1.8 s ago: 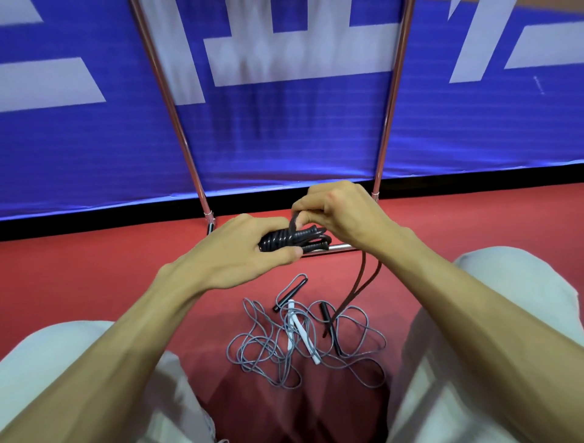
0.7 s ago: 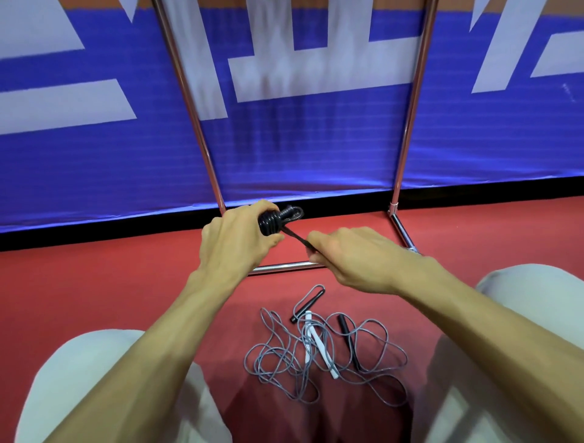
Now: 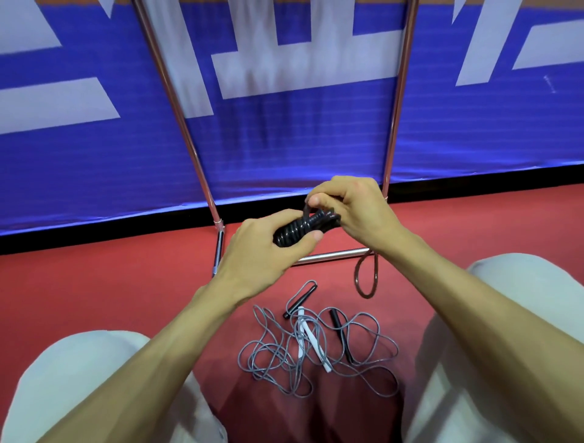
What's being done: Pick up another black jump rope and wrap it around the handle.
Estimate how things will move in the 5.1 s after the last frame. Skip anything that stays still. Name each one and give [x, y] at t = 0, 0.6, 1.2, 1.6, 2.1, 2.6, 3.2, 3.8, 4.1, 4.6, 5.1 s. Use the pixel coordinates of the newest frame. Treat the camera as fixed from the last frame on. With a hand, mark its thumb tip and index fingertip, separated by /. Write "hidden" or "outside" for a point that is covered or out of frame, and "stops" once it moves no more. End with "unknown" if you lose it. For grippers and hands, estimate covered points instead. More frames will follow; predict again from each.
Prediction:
black jump rope: [297, 229] [270, 200] [282, 235] [295, 252] [275, 219] [270, 216] [261, 240] [274, 234] [272, 231] [274, 227] [274, 208]
left hand: [319, 232]/[315, 227] [288, 204]/[278, 195] [299, 246]/[281, 226] [323, 269]/[304, 257] [297, 213]/[295, 207] [286, 210]/[288, 217] [274, 196]/[282, 226] [285, 188]/[292, 230] [273, 183]/[291, 222] [280, 184]/[285, 210] [287, 195]/[290, 175]
right hand: [308, 193]/[305, 203] [301, 215]/[318, 243] [297, 243]/[306, 240] [291, 223]/[296, 223] [298, 213]/[301, 213] [291, 241]/[309, 252] [306, 182]/[294, 195] [328, 151]/[303, 155] [311, 166]/[297, 164] [293, 190]/[298, 184] [300, 190]/[304, 188]

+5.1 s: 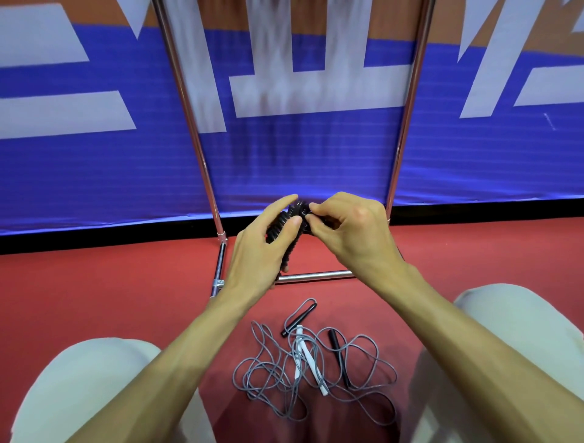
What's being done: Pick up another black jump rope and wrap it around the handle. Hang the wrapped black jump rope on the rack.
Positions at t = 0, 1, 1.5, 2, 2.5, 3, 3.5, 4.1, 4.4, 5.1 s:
black jump rope: [285, 228] [282, 249] [284, 249] [283, 253] [275, 257] [271, 252] [278, 248] [277, 240] [287, 262] [341, 189]
left hand: [298, 217]/[302, 198] [294, 221]/[293, 200] [292, 216]/[295, 195] [294, 221]/[303, 201] [287, 220]/[297, 202] [279, 216]/[287, 197] [285, 215]/[282, 193] [294, 243]/[274, 216] [304, 267]/[299, 261] [315, 143]/[324, 154]
right hand: [310, 213]/[314, 211] [304, 216]/[305, 204] [306, 208]/[305, 201] [303, 216]/[306, 213] [301, 219]/[308, 218] [292, 216]/[291, 212] [295, 207]/[302, 210] [303, 218]/[288, 214] [305, 218]/[306, 227] [325, 112]/[334, 126]

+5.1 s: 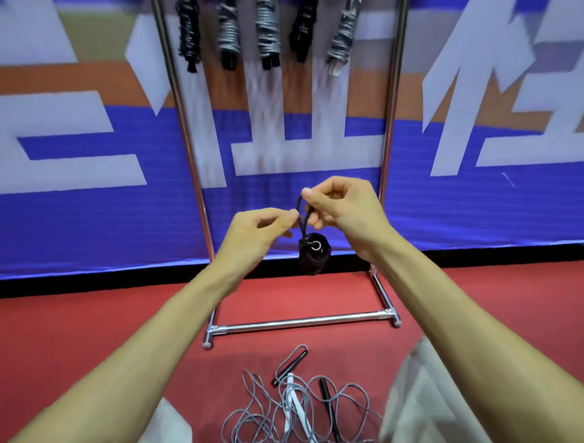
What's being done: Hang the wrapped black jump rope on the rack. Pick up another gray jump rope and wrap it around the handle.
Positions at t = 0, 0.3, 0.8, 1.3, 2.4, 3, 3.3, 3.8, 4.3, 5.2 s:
black jump rope: [314, 251] [328, 181] [351, 66] outside [378, 1] hidden hidden hidden hidden hidden
gray jump rope with black handles: [328, 402] [328, 402] [328, 402] [328, 402] [328, 402] [328, 402] [328, 402] [298, 349] [274, 319] [215, 281]
left hand: [295, 213]/[303, 221] [318, 123]/[320, 125] [355, 4]/[355, 5] outside [330, 110]/[336, 103] [271, 324]/[278, 319] [266, 347]/[278, 341] [269, 363]/[281, 357] [287, 327]/[289, 311] [244, 248]/[259, 251]
right hand: [302, 192]/[309, 202] [344, 100]/[346, 108] outside outside [351, 106]/[347, 98] [310, 307]/[308, 306] [307, 332]/[305, 335] [317, 356]/[312, 350] [298, 310]/[296, 309] [279, 283]/[280, 291]

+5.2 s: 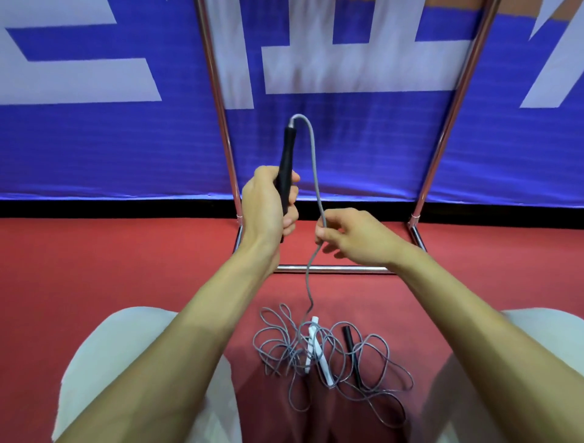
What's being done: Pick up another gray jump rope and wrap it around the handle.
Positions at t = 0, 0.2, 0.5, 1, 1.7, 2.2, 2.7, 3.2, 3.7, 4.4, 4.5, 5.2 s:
gray jump rope with black handles: [287, 178] [282, 177] [307, 206] [341, 227] [213, 194] [315, 227] [297, 220] [254, 224] [332, 233] [248, 221] [241, 219] [333, 235]
left hand: [279, 179]/[299, 184] [301, 193]/[298, 187] [310, 216]/[316, 223] [361, 238]/[373, 244] [242, 177]/[248, 169] [335, 229]/[349, 233] [317, 198]/[329, 201] [263, 183]/[278, 178] [349, 229]/[363, 233] [264, 180]/[270, 171] [254, 179]/[258, 169] [350, 240]/[364, 241]
right hand: [318, 229]/[319, 239] [338, 212]/[339, 219] [369, 157]/[363, 163] [392, 172]/[384, 171] [314, 258]/[307, 266] [390, 157]/[378, 158] [370, 182]/[359, 183] [337, 234]/[335, 248] [400, 160]/[391, 172] [319, 255]/[304, 251] [311, 261]/[308, 268] [393, 168]/[389, 179]

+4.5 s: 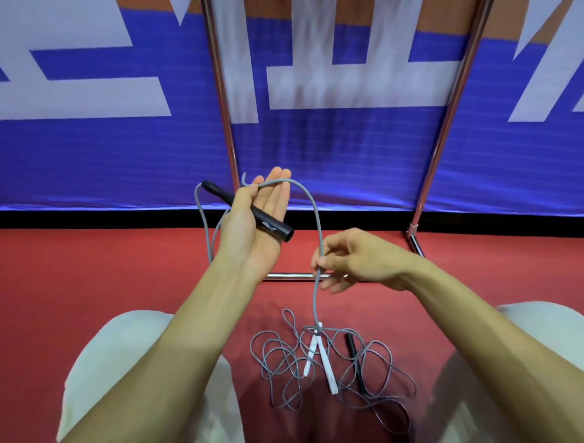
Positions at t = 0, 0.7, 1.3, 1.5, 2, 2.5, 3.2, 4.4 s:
gray jump rope with black handles: [258, 217] [328, 232] [263, 224] [252, 223] [315, 229] [304, 218] [264, 217] [268, 218]
left hand: [264, 185]/[269, 176] [353, 241]/[366, 241] [270, 189]/[276, 184] [255, 192]/[260, 185] [335, 244]/[349, 236] [329, 216]/[339, 213] [273, 184]/[284, 184] [272, 176]/[285, 178]
right hand: [317, 262]/[314, 268] [392, 175]/[388, 185] [334, 241]/[314, 247] [311, 248]/[298, 264] [390, 175]/[386, 181] [384, 190]/[378, 181] [346, 215]/[339, 220] [328, 259]/[323, 267]

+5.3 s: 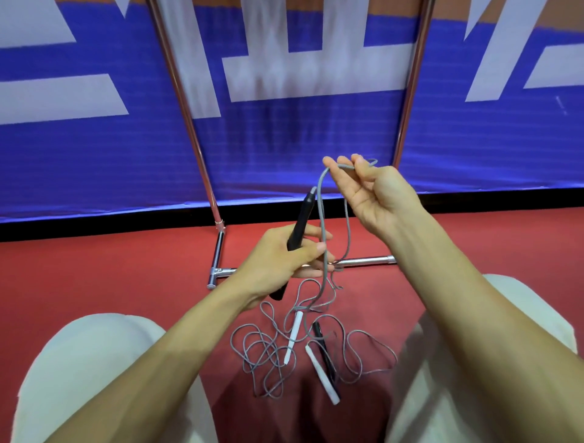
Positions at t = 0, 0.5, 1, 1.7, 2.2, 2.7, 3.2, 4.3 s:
gray jump rope with black handles: [297, 236] [227, 218] [233, 209] [239, 210] [228, 221] [290, 238] [286, 223] [313, 195]
left hand: [323, 244]/[330, 239] [238, 184]/[239, 180] [260, 203]/[263, 193] [263, 195]/[268, 192] [236, 186]/[241, 182] [299, 252]/[318, 234] [294, 223]/[297, 226] [310, 217]/[296, 226]
right hand: [348, 160]/[346, 155] [300, 240]/[279, 236] [313, 185]/[311, 189] [320, 210]/[302, 203] [314, 225]/[300, 225] [342, 180]/[345, 170] [348, 176]/[341, 179] [356, 149]/[369, 167]

